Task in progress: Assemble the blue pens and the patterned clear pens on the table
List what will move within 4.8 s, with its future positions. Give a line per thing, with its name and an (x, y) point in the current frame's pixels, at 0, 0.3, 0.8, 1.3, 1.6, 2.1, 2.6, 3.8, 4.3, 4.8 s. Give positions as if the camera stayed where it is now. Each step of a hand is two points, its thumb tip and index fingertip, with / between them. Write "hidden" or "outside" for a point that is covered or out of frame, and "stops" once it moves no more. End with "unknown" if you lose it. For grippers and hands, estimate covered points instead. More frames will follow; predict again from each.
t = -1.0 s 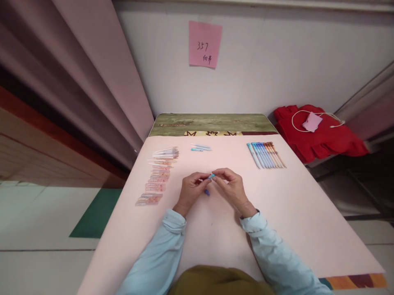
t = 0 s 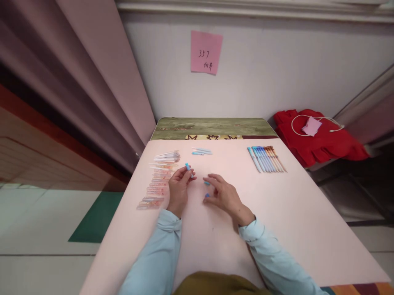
light blue pen upper barrel: (188, 167) (191, 168) (189, 168) (190, 167) (188, 167) (186, 168) (183, 166) (192, 160) stops
blue pen upper barrel: (198, 154) (198, 154) (198, 154) (198, 155) (200, 163) (202, 174) (204, 175) (204, 175) (204, 175) hidden
pale blue pen lower barrel with refill: (203, 151) (203, 151) (197, 150) (198, 151) (199, 156) (201, 165) (205, 165) stops
dark blue pen topper: (207, 196) (210, 189) stops
left hand: (191, 171)/(190, 168) (194, 171)/(192, 168) (192, 171)/(191, 168) (193, 171)/(191, 167) (191, 171)/(189, 167) (190, 172)/(188, 168) (186, 169)/(185, 166) (195, 161)/(194, 158) stops
right hand: (206, 197)/(204, 180) (211, 191)/(205, 187) (198, 154)/(199, 151) (200, 157)/(200, 156) (204, 162)/(204, 162) (206, 175)/(206, 173) (212, 172)/(209, 171) (218, 182)/(215, 179) stops

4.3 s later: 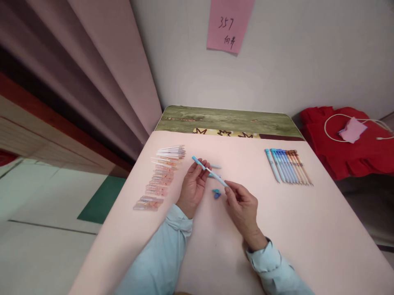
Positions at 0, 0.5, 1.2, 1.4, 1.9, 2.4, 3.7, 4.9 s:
light blue pen upper barrel: (199, 163) (200, 163) (210, 167) (210, 167) (210, 167) (209, 166) (207, 176) (209, 170)
pale blue pen lower barrel with refill: (219, 179) (218, 179) (228, 185) (225, 182) (224, 183) (220, 180) (218, 189) (220, 185)
left hand: (201, 165)/(200, 161) (202, 166)/(201, 162) (214, 171)/(211, 166) (214, 171)/(212, 167) (213, 171)/(211, 166) (213, 171)/(211, 165) (201, 163)/(208, 165) (210, 167)/(212, 169)
right hand: (228, 190)/(226, 183) (228, 190)/(226, 184) (229, 190)/(231, 189) (232, 188)/(227, 191) (232, 188)/(226, 187) (227, 191)/(226, 188) (220, 196)/(221, 196) (236, 189)/(225, 196)

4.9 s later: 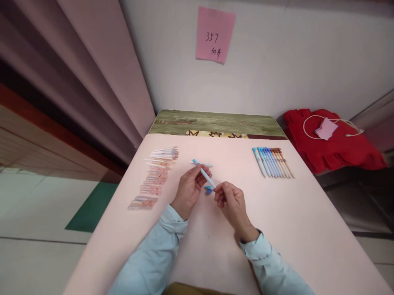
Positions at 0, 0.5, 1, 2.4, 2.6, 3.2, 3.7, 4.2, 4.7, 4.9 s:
light blue pen upper barrel: (200, 168) (207, 169) (204, 168) (212, 169) (224, 178) (227, 181) (213, 169) (214, 166) (207, 171) (213, 177)
pale blue pen lower barrel with refill: (211, 181) (214, 186) (209, 185) hidden hidden hidden (213, 192) (215, 182) (209, 187) (209, 198)
dark blue pen topper: (208, 192) (208, 192) (208, 192) (224, 180) (236, 175) (232, 177) (215, 158) (213, 157) (206, 161) (215, 165)
left hand: (201, 165)/(203, 167) (210, 169)/(208, 166) (207, 167)/(207, 167) (214, 170)/(216, 167) (224, 180)/(226, 177) (228, 183)/(230, 182) (214, 170)/(218, 168) (206, 167)/(213, 165) (207, 167)/(210, 165) (217, 172)/(218, 170)
right hand: (225, 183)/(215, 191) (217, 187)/(214, 196) (210, 193)/(211, 196) (224, 183)/(223, 180) (241, 175)/(238, 173) (235, 178)/(233, 177) (227, 181)/(225, 185) (215, 190)/(217, 190) (208, 196)/(210, 196) (223, 183)/(220, 187)

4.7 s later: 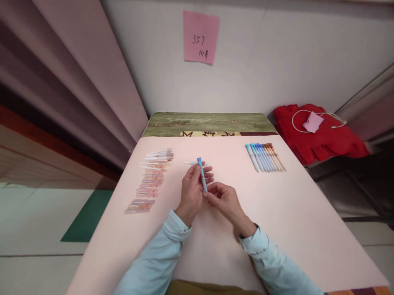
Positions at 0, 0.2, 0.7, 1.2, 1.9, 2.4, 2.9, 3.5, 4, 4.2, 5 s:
light blue pen upper barrel: (201, 170) (207, 175) (219, 179) (182, 171) (205, 170) (210, 178) (213, 179) (206, 169) (202, 165) (227, 149) (245, 149)
pale blue pen lower barrel with refill: (204, 185) (205, 195) (195, 193) (186, 190) hidden hidden hidden (209, 185) (208, 179) (230, 163) (249, 159)
turquoise pen topper: (205, 186) (205, 186) (205, 186) (205, 186) (222, 173) (217, 177) (218, 178) (204, 161) (199, 157) (226, 141) (244, 145)
dark blue pen topper: (199, 160) (208, 164) (222, 177) (213, 192) stops
left hand: (200, 166)/(204, 164) (210, 170)/(212, 168) (224, 179)/(224, 186) (181, 157)/(185, 159) (208, 171)/(208, 171) (215, 180)/(217, 178) (217, 181)/(220, 180) (208, 171)/(211, 166) (204, 167)/(207, 162) (199, 166)/(202, 163) (198, 167)/(201, 166)
right hand: (204, 194)/(206, 194) (217, 180)/(215, 184) (224, 177)/(223, 176) (212, 193)/(217, 193) (221, 177)/(221, 174) (220, 181)/(217, 177) (222, 180)/(217, 174) (210, 188)/(215, 182) (210, 188)/(212, 188) (233, 171)/(234, 173) (253, 165)/(253, 167)

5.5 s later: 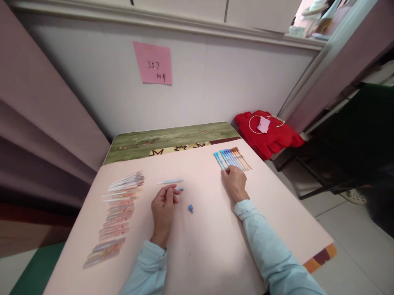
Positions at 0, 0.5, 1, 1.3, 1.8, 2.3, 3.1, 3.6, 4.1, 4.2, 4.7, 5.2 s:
dark blue pen topper: (191, 209) (191, 209) (191, 209) (191, 209) (191, 209) (191, 209) (191, 209) (191, 211) (185, 196) (186, 196) (196, 187) (190, 198)
periwinkle blue pen: (227, 161) (227, 161) (227, 161) (227, 161) (227, 161) (228, 163) (188, 208) (164, 227) (177, 238) (177, 240) stops
turquoise pen topper: (221, 152) (221, 152) (221, 152) (221, 152) (221, 152) (221, 152) (178, 187) (157, 194) (180, 201) (180, 202) (193, 196) (193, 196)
left hand: (172, 189)/(176, 186) (153, 188)/(156, 184) (157, 189)/(157, 187) (159, 188)/(160, 187) (162, 189)/(163, 186) (163, 188)/(164, 187) (180, 189)/(184, 187) (163, 193)/(168, 193) (184, 202)/(186, 202) (186, 203)/(188, 204) (188, 207)/(191, 202) (190, 208)/(194, 206)
right hand: (226, 171)/(227, 173) (238, 167)/(237, 168) (235, 167)/(234, 168) (236, 167)/(236, 166) (236, 166)/(235, 164) (237, 169)/(236, 163) (206, 221)/(206, 223) (196, 211)/(196, 205) (184, 197)/(187, 195) (182, 197)/(187, 193) (196, 191)/(196, 187) (190, 197)/(190, 198)

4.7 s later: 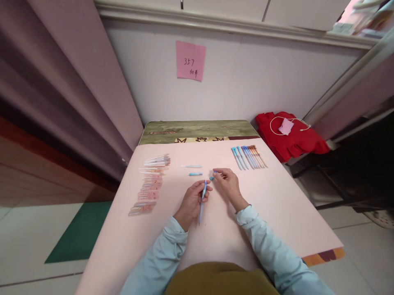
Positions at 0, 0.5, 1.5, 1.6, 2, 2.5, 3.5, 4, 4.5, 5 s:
dark blue pen topper: (214, 171) (210, 178) (202, 174) (200, 174) (203, 172) (202, 175) (241, 144) (239, 147) stops
periwinkle blue pen: (202, 202) (204, 203) (203, 196) (203, 194) (206, 190) (206, 191) (245, 154) (243, 157) (244, 160) (244, 160)
left hand: (207, 184)/(209, 182) (210, 185)/(212, 185) (203, 181)/(204, 177) (201, 181)/(202, 176) (204, 182)/(202, 170) (205, 185)/(202, 173) (190, 177)/(184, 168) (190, 176)/(186, 169) unknown
right hand: (214, 174)/(213, 172) (211, 177)/(209, 179) (213, 183)/(212, 186) (205, 200)/(207, 200) (208, 205)/(209, 207) (211, 206)/(210, 206) (250, 161)/(247, 160) (251, 159)/(249, 159) (231, 171)/(229, 172) (203, 175)/(201, 176)

